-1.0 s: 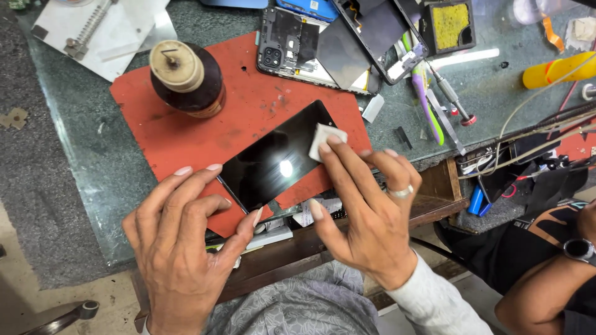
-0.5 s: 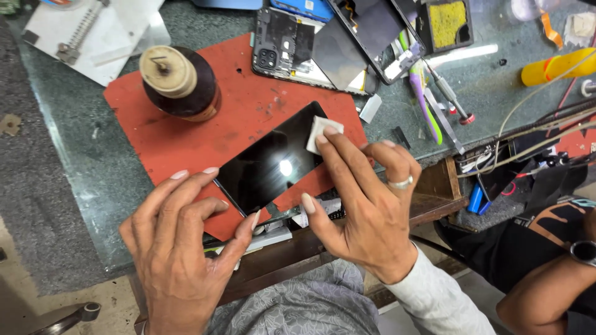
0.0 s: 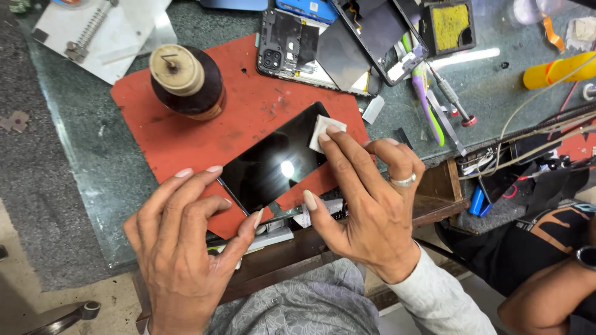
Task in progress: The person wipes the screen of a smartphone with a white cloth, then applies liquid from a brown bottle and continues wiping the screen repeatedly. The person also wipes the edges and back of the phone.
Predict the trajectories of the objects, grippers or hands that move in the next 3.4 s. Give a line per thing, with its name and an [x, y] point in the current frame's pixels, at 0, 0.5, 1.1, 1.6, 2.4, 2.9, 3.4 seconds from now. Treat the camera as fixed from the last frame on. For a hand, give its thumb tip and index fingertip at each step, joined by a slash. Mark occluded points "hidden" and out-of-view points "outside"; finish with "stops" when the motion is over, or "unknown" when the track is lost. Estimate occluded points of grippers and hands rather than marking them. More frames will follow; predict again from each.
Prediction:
white cloth: [327, 133] [327, 134] [325, 142] [323, 169] [349, 198] [274, 283] [327, 238]
left hand: [254, 222]/[224, 210] [255, 221]/[225, 207] [256, 219]/[224, 205] [256, 224]/[219, 197] [244, 230]/[209, 204] [258, 292]/[251, 283] [273, 223]/[213, 182]
right hand: [307, 194]/[328, 136] [305, 193]/[328, 135] [307, 196]/[326, 146] [325, 183]/[333, 165] [372, 201]/[356, 195] [285, 302]/[280, 272] [331, 246]/[332, 235]

